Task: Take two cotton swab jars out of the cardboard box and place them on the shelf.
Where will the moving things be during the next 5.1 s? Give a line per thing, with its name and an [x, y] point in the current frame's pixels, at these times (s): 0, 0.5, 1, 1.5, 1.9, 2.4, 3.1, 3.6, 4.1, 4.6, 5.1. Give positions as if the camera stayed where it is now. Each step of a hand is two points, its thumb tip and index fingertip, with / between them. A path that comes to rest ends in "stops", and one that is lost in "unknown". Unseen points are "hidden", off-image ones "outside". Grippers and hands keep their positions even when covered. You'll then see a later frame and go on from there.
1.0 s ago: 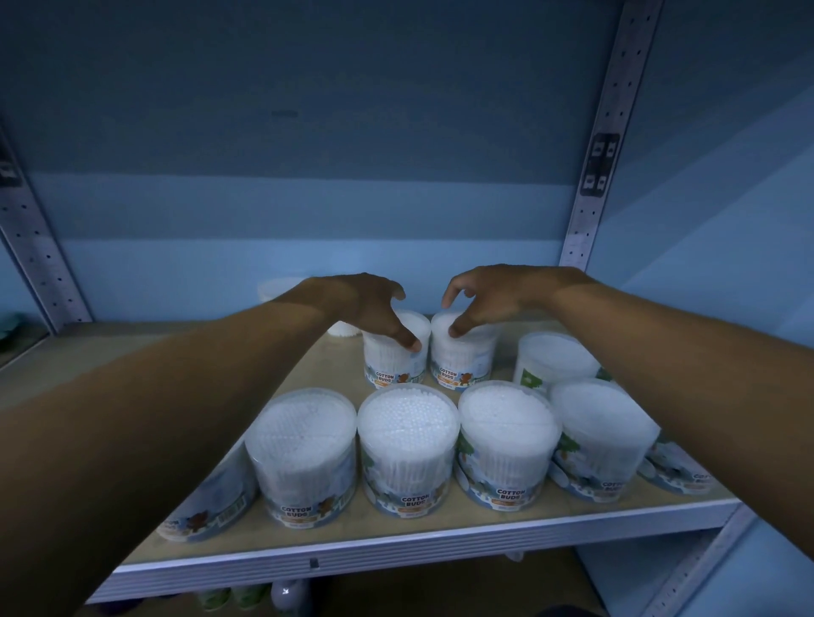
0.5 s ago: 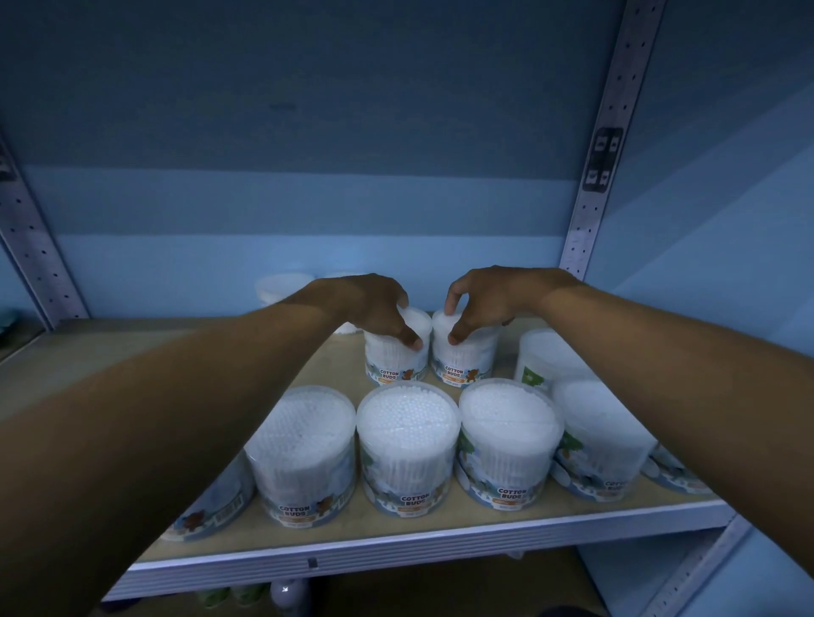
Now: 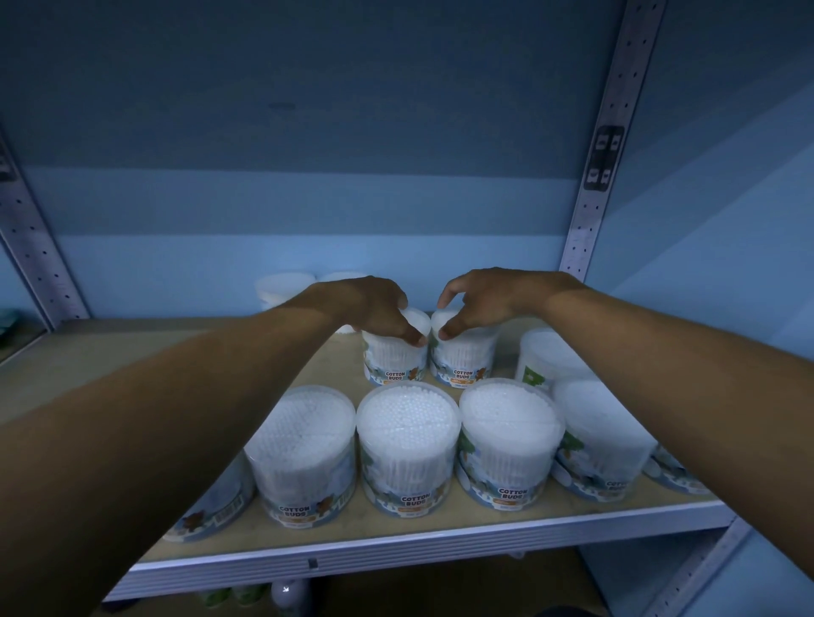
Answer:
clear cotton swab jar: [396, 349] [397, 354] [401, 362] [404, 365] stops
clear cotton swab jar: [463, 349] [465, 354] [476, 362] [484, 365] [485, 365] [475, 372] [475, 372] [475, 372] hidden hidden hidden
clear cotton swab jar: [284, 291] [284, 291] [284, 291] [284, 291] [284, 291] [284, 291] [284, 291] [275, 306] [277, 308] [261, 320] [235, 346]
clear cotton swab jar: [343, 300] [343, 300] [343, 300] [343, 300] [343, 300] [343, 300] [343, 300] [322, 299] [323, 303] [315, 314] [294, 341]
left hand: [427, 337]/[404, 305] [427, 334]/[401, 322] [426, 352]/[404, 332] [430, 363]/[409, 339] [430, 365]/[411, 338] [403, 346]/[390, 328] [326, 316]/[323, 289] [312, 307]/[314, 272] [305, 300]/[298, 267] [297, 314]/[291, 279] [279, 329]/[275, 303]
right hand: [438, 332]/[440, 306] [448, 348]/[437, 321] [453, 359]/[444, 333] [459, 366]/[449, 340] [460, 367]/[451, 339] [433, 350]/[432, 327] [360, 323]/[366, 300] [337, 307]/[341, 265] [326, 295]/[323, 272] [325, 308]/[313, 278] [295, 334]/[299, 301]

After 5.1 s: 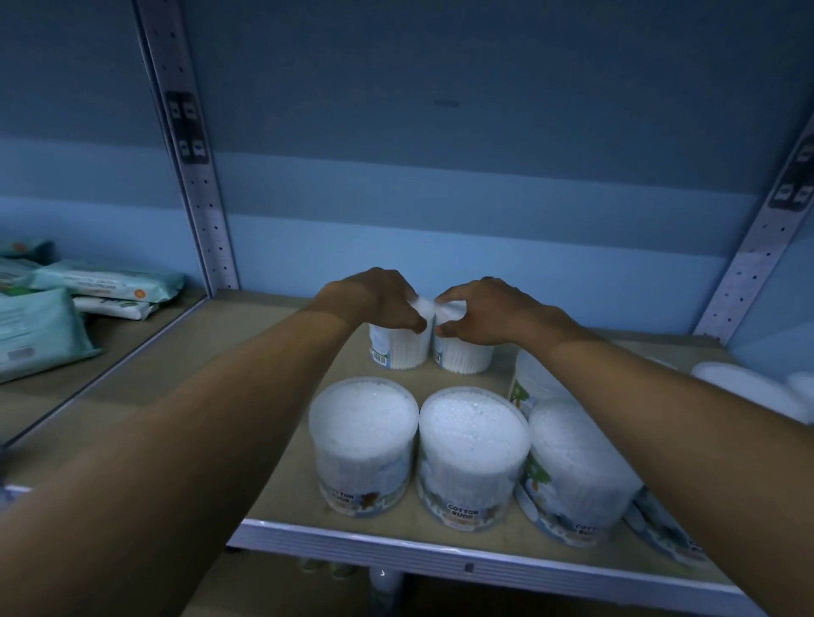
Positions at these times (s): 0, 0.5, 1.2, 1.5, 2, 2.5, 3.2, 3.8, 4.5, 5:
clear cotton swab jar: [399, 336] [391, 345] [391, 345] [384, 346] [385, 343] [387, 347] [396, 345] [398, 348] [393, 364] [392, 377]
clear cotton swab jar: [463, 340] [458, 348] [460, 348] [454, 349] [454, 348] [457, 350] [463, 349] [465, 350] [471, 361] [476, 371]
left hand: [423, 323]/[413, 297] [421, 336]/[400, 301] [408, 341]/[393, 301] [407, 345]/[382, 306] [393, 341]/[417, 308] [409, 341]/[418, 308] [418, 340]/[407, 302] [430, 328]/[408, 301] [422, 339]/[407, 317] [423, 353]/[409, 327]
right hand: [436, 330]/[436, 297] [443, 341]/[431, 296] [443, 333]/[460, 322] [452, 342]/[449, 323] [432, 333]/[445, 313] [453, 343]/[444, 325] [447, 338]/[448, 318] [441, 330]/[441, 308] [445, 351]/[443, 327] [446, 367]/[445, 340]

